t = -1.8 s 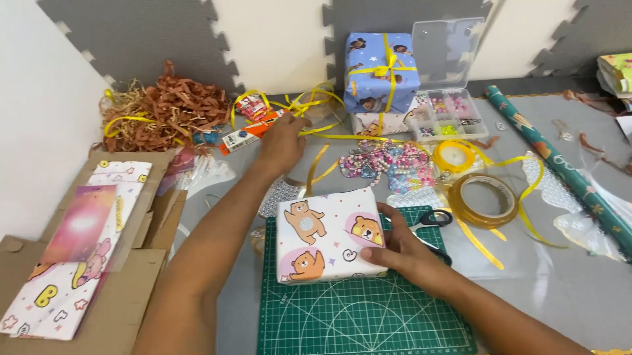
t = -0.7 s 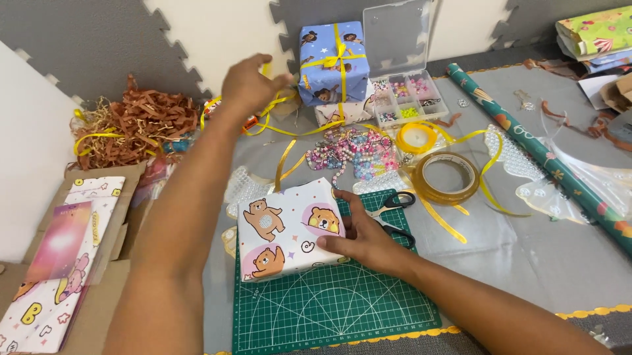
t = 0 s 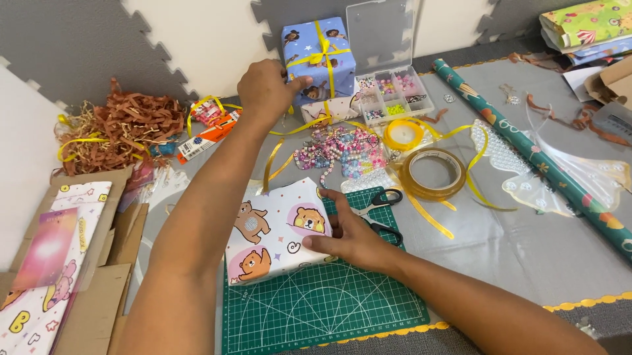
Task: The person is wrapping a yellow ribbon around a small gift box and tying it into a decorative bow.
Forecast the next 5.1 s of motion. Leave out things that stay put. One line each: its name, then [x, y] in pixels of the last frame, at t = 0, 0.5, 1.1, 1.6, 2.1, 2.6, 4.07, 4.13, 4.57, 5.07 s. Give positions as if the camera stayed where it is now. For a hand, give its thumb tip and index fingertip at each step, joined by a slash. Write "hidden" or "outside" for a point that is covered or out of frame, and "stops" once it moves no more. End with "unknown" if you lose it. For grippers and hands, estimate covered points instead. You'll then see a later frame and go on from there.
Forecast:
white bear-print gift box: [278, 230] [277, 229] [284, 226] [330, 200] [331, 190] [329, 162] [308, 184] [312, 181] [406, 121] [368, 149]
long yellow ribbon: [229, 106] [250, 108] [113, 246] [228, 218] [243, 220] [260, 254] [231, 295] [231, 293] [276, 209] [319, 196]
blue gift box with yellow bow: [319, 59] [314, 75] stops
left hand: [314, 78]/[286, 83] [276, 44]/[257, 32] [155, 296]/[136, 265] [167, 238]/[167, 223] [241, 188]/[239, 188] [285, 244]/[294, 220] [279, 220]/[291, 209] [276, 218]/[289, 207] [253, 235]/[252, 219] [218, 222]/[227, 233]
right hand: [306, 242]/[318, 194] [307, 241]/[317, 194] [309, 237]/[327, 195] [352, 205]/[348, 181] [362, 201]/[341, 175] [358, 184]/[340, 150] [350, 199]/[311, 193] [356, 195]/[318, 191] [440, 142]/[403, 104] [544, 137]/[512, 122]

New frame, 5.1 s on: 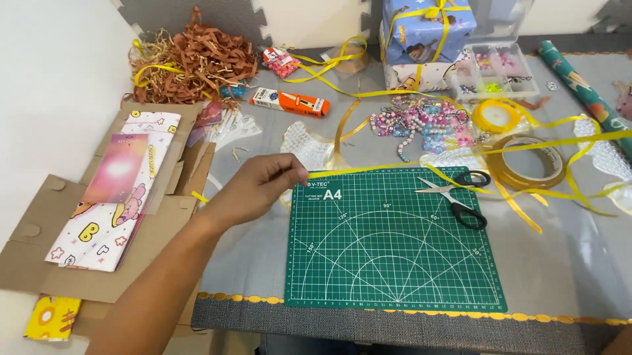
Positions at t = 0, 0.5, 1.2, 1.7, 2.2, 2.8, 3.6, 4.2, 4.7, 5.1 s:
white bear-print gift box: [481, 120] [432, 143] [361, 188] [353, 183] [351, 191] [347, 193] [347, 193] [355, 196] [368, 202] [363, 207]
long yellow ribbon: [395, 166] [374, 205] [464, 187] [495, 188] [430, 194] [454, 181] [431, 190] [429, 200] [435, 200] [481, 209]
left hand: [305, 170]/[309, 184] [345, 208]/[347, 213] [323, 182]/[335, 179] [319, 191]/[329, 176] [318, 192]/[318, 188] [282, 200]/[287, 192] [273, 213]/[277, 214] [286, 199]/[273, 202] [304, 192]/[301, 196] [335, 193]/[330, 194]
right hand: outside/[626, 123] [499, 145]/[443, 142] [398, 193]/[396, 190] [417, 213]/[410, 202] [468, 190]/[459, 191] [458, 194]/[456, 184] [462, 188]/[458, 183] [419, 199]/[413, 180] [409, 202]/[411, 167] [399, 216]/[416, 199]

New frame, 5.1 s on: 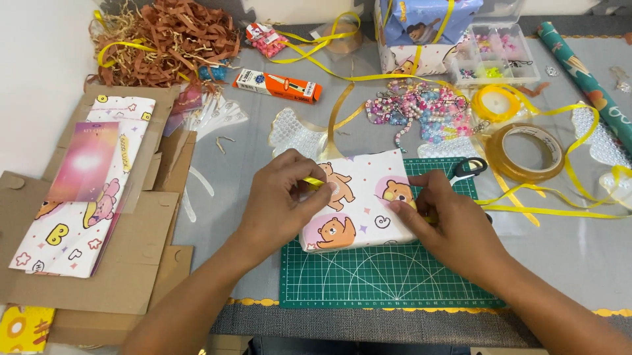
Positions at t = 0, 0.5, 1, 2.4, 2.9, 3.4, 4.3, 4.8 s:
white bear-print gift box: [359, 199] [350, 205] [342, 195] [343, 209] stops
long yellow ribbon: [484, 203] [421, 205] [406, 205] [380, 180] [375, 135] [351, 144] [348, 148] [336, 156]
left hand: [330, 187]/[325, 188] [296, 168]/[291, 170] [326, 194]/[308, 140] [365, 171]/[364, 168] [360, 169]/[359, 165] [356, 160]/[355, 156] [337, 130]/[326, 122] [334, 127]/[322, 121]
right hand: [396, 209]/[413, 190] [403, 218]/[396, 165] [392, 215]/[390, 168] [375, 150]/[354, 134] [465, 56]/[483, 67] unknown

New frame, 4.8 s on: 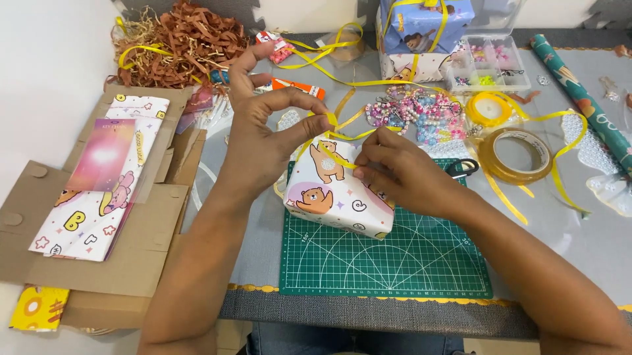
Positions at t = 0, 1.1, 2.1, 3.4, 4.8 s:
white bear-print gift box: [339, 191] [339, 191] [339, 191] [339, 191] [371, 191]
long yellow ribbon: [336, 148] [380, 146] [331, 164] [326, 175] [368, 177]
left hand: [333, 119]/[323, 114] [376, 146]/[380, 145] [313, 162]/[311, 162] [317, 260]/[322, 258] [311, 223]/[303, 225]
right hand: [359, 172]/[358, 172] [353, 170]/[355, 169] [344, 165]/[341, 166] [326, 137]/[337, 142] [360, 135]/[357, 135]

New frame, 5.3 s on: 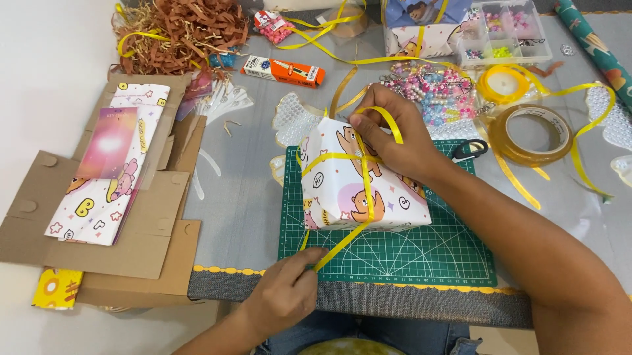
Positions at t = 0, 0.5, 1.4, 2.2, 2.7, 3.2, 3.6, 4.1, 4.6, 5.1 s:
white bear-print gift box: [362, 177] [364, 178] [363, 187] [338, 218] [321, 209] [321, 209] [345, 233] [348, 240] stops
long yellow ribbon: [364, 162] [364, 160] [358, 169] [325, 208] [300, 188] [318, 184] [337, 199] [350, 204] [355, 200] [348, 187]
left hand: [317, 272]/[309, 279] [323, 308]/[316, 272] [299, 215]/[302, 215] [288, 162]/[287, 160] [277, 150]/[285, 153] [281, 167]/[280, 163] [333, 221]/[322, 200] [349, 204]/[340, 203] [346, 199]/[346, 201] [341, 195]/[342, 193]
right hand: [352, 117]/[362, 122] [351, 116]/[359, 122] [348, 125]/[344, 125] [309, 173]/[297, 176] [298, 163]/[286, 159] [328, 156]/[327, 151] [350, 171]/[360, 173] [366, 193]/[381, 197] [373, 188]/[372, 181] [361, 174]/[359, 144]

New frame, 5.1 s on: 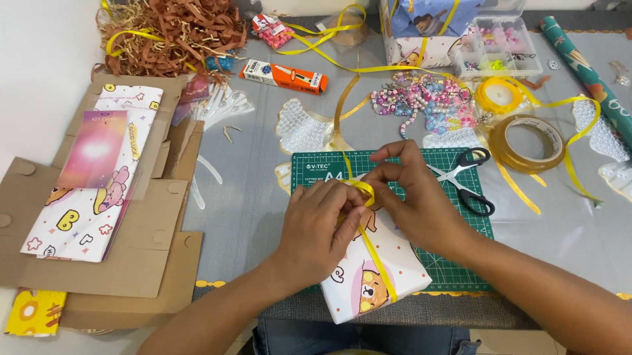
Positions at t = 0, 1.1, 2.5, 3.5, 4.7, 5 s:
white bear-print gift box: [373, 258] [373, 254] [367, 241] [362, 180] stops
long yellow ribbon: [365, 199] [357, 201] [360, 228] [356, 158] [356, 151] [356, 151]
left hand: [362, 208]/[360, 206] [362, 214]/[357, 210] [353, 200]/[346, 204] [355, 134]/[350, 137] stops
right hand: [377, 186]/[375, 156] [376, 203]/[377, 192] [360, 193]/[349, 190] [371, 133]/[357, 126] [358, 144]/[361, 138] [365, 134]/[364, 132]

